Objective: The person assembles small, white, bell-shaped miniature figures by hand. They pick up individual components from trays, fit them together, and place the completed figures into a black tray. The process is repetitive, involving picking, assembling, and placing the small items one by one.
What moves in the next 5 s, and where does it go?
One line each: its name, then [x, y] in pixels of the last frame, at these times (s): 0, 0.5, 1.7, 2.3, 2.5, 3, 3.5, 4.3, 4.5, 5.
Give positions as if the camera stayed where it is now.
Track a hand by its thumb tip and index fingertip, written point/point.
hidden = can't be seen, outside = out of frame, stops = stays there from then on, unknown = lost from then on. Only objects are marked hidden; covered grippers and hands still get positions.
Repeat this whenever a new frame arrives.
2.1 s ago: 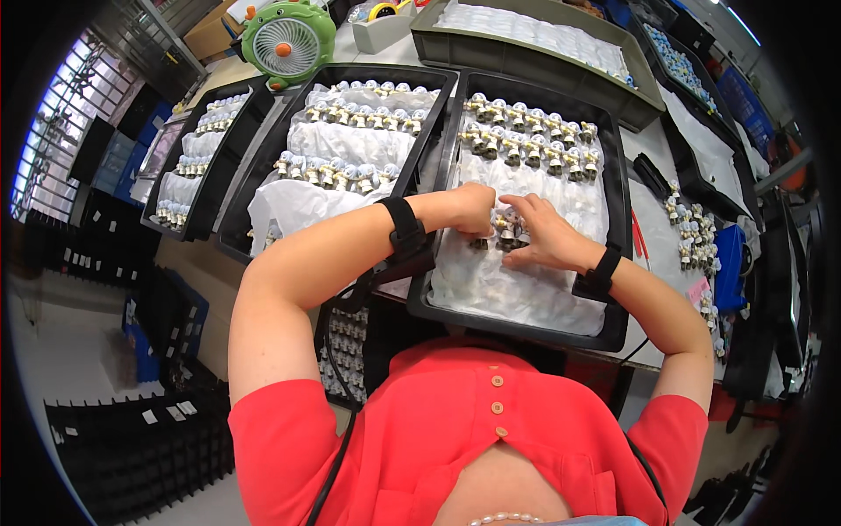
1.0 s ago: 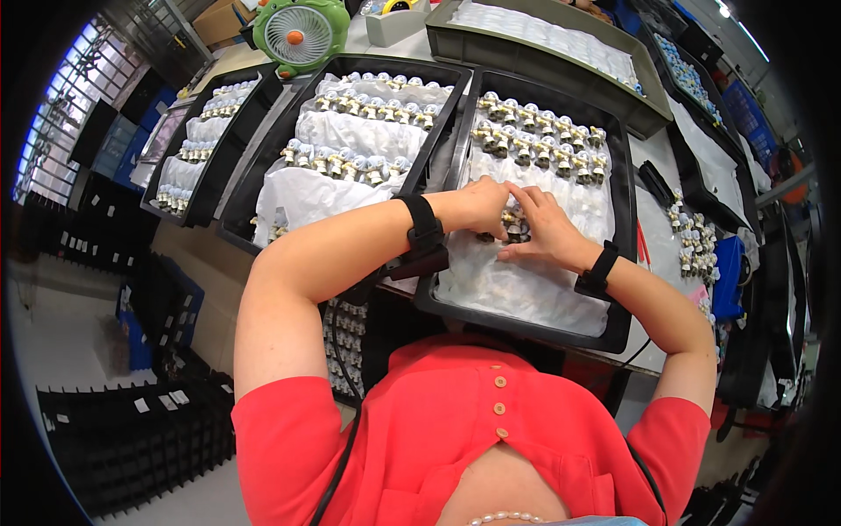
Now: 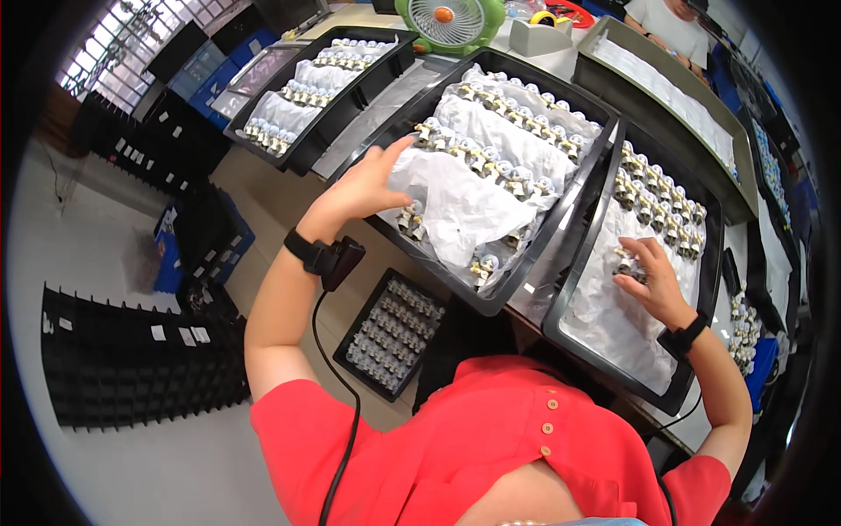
bunch of small white figurines: [631, 267] [507, 305] [454, 192] [468, 171] [467, 172] [405, 162] [424, 161] stops
white tissue paper sheet: [460, 204] [469, 178] [475, 138] [489, 123] [484, 120] [500, 141] [504, 134] stops
left hand: [408, 196]/[409, 144] [454, 94]/[460, 94] [420, 119]/[418, 111] [413, 157]/[415, 136] [415, 124]/[416, 123] [417, 108]/[415, 105] [408, 176]/[412, 152] [403, 150]/[412, 135] [401, 155]/[411, 147] [408, 153]/[412, 143]
right hand: [620, 280]/[625, 243] [494, 272]/[463, 274] [415, 173]/[415, 184] [432, 152]/[437, 160] [432, 148]/[435, 155] [394, 171]/[407, 136] [434, 192]/[423, 125] [427, 196]/[443, 160] [429, 193]/[443, 154] [407, 193]/[425, 148]

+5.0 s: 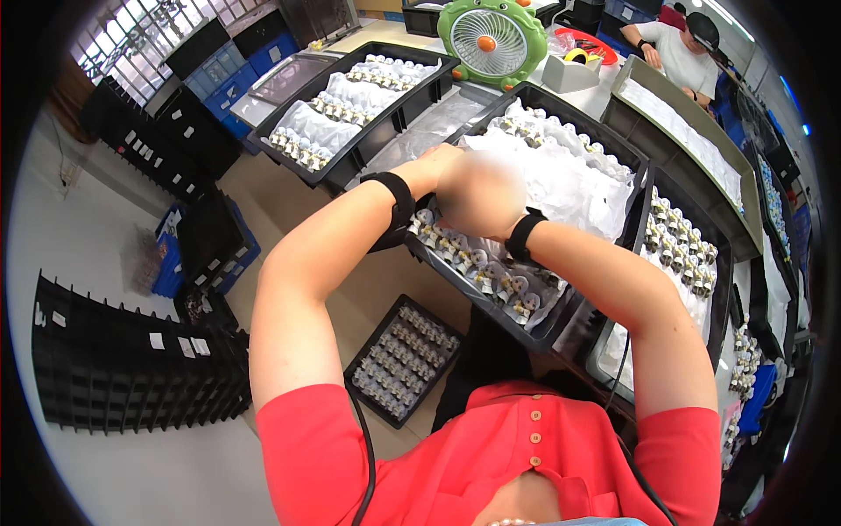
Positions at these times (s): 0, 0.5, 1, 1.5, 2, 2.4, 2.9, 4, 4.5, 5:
small white figurine: hidden hidden hidden hidden hidden hidden hidden hidden [681, 252] [662, 240]
left hand: [448, 181]/[451, 172] [446, 191]/[454, 179] [443, 186]/[449, 175] [449, 194]/[450, 179] [450, 201]/[452, 182] [451, 185]/[462, 170] [452, 184]/[463, 172] [456, 186]/[478, 178] [510, 219]/[513, 198] [677, 293]/[682, 280]
right hand: [448, 224]/[468, 179] [471, 209]/[471, 181] [471, 203]/[476, 190] [486, 221]/[494, 181] [489, 225]/[493, 188] [496, 229]/[502, 203] [479, 221]/[488, 186] [485, 209]/[481, 178] [695, 211]/[687, 200] [657, 261]/[666, 222]

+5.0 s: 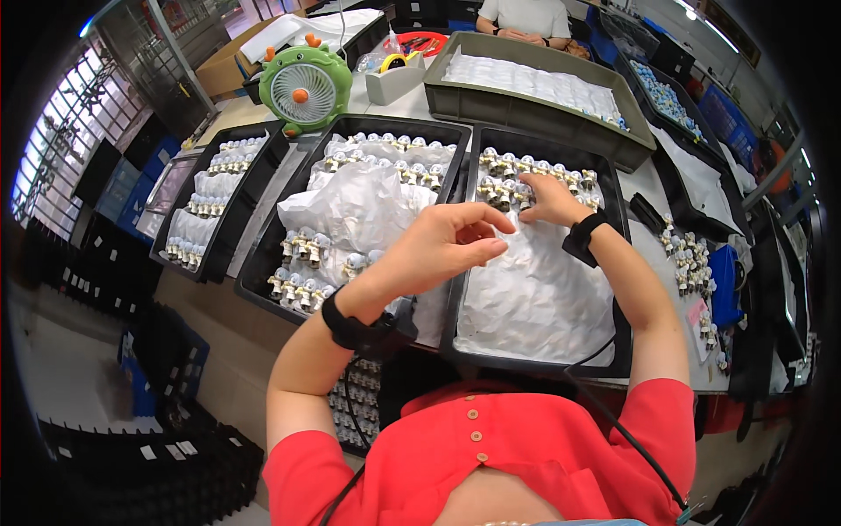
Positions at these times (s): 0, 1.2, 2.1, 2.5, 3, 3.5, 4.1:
small white figurine: [524, 195] [500, 214] [491, 201] [348, 248] [344, 252] [337, 257] [337, 257]
left hand: [501, 248]/[510, 231] [488, 202]/[502, 194] [481, 199]/[499, 191] [361, 256]/[353, 241] [346, 255]/[335, 241] [311, 213]/[290, 173] [272, 218]/[275, 216]
right hand: [526, 216]/[522, 175] [503, 240]/[512, 177] [503, 237]/[501, 200] [507, 227]/[502, 203] [497, 238]/[487, 219] [461, 243]/[456, 196] [415, 218]/[397, 219]

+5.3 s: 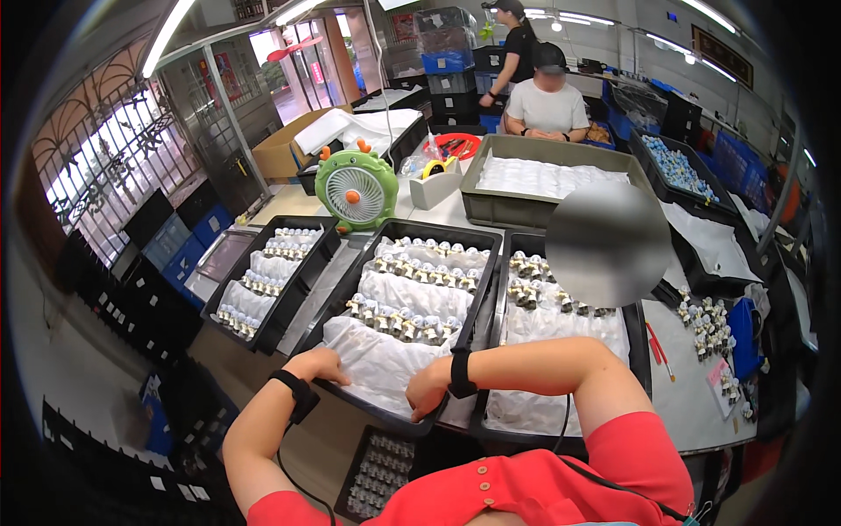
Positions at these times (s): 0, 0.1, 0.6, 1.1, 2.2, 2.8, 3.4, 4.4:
white tissue paper sheet: [378, 360] [378, 359] [380, 359] [376, 353] [360, 356] stops
left hand: [349, 385]/[330, 375] [348, 386]/[327, 373] [351, 391]/[328, 370] [350, 391]/[329, 372] [502, 333]/[493, 318] [546, 337]/[544, 330] [538, 322]/[540, 322] [540, 324]/[543, 324]
right hand: [413, 421]/[425, 408] [413, 420]/[426, 408] [412, 415]/[425, 405] [402, 409]/[393, 404] [527, 331]/[554, 321] [552, 314]/[574, 316] [544, 332]/[566, 332] [544, 334]/[568, 336]

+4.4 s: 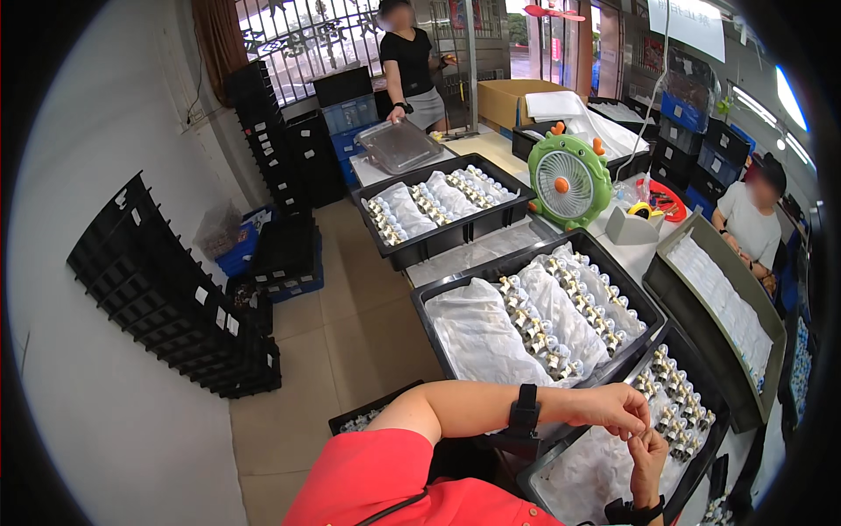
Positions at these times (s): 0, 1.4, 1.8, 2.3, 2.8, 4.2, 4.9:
small white figurine: [668, 416] [668, 416] [668, 416] [668, 416] [664, 413] [670, 401] [656, 401]
left hand: [642, 429]/[642, 430] [633, 417]/[636, 418] [634, 412]/[635, 413] [634, 419]/[634, 419] [629, 418]/[630, 419] [647, 417]/[662, 392] [648, 396]/[649, 384]
right hand: [632, 436]/[643, 453] [627, 427]/[638, 452] [625, 426]/[636, 450] [629, 426]/[632, 427] [661, 411]/[671, 401] [656, 421]/[680, 385] [629, 423]/[679, 381]

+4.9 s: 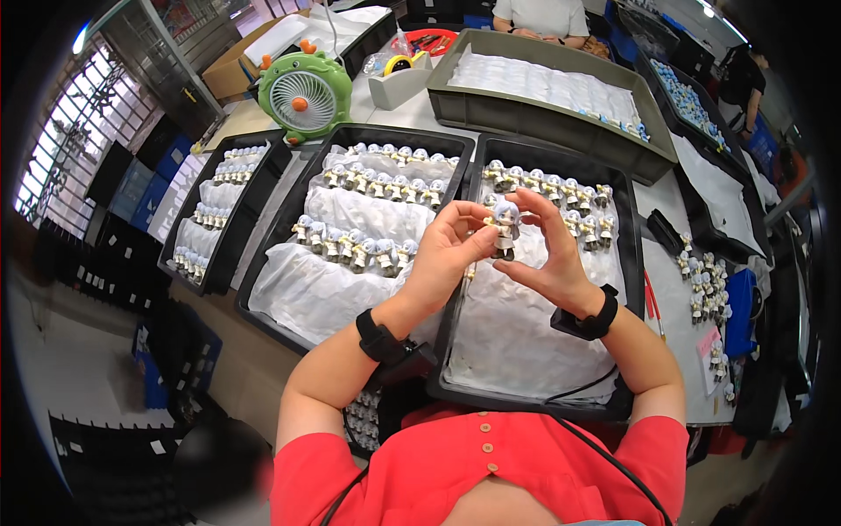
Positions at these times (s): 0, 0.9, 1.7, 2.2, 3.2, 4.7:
small white figurine: [505, 229] [510, 238] [507, 236] [495, 242] [378, 337] hidden
small white figurine: [572, 225] [572, 225] [572, 225] hidden hidden [497, 247]
left hand: [493, 229]/[489, 214] [494, 232]/[514, 212] [490, 225]/[512, 212] [497, 237]/[502, 212] [381, 351]/[383, 324] [490, 237]/[483, 217]
right hand: [501, 265]/[519, 190] [498, 277]/[529, 185] [501, 275]/[522, 190] [504, 273]/[505, 212] [540, 212]/[537, 196] [493, 284]/[513, 195]

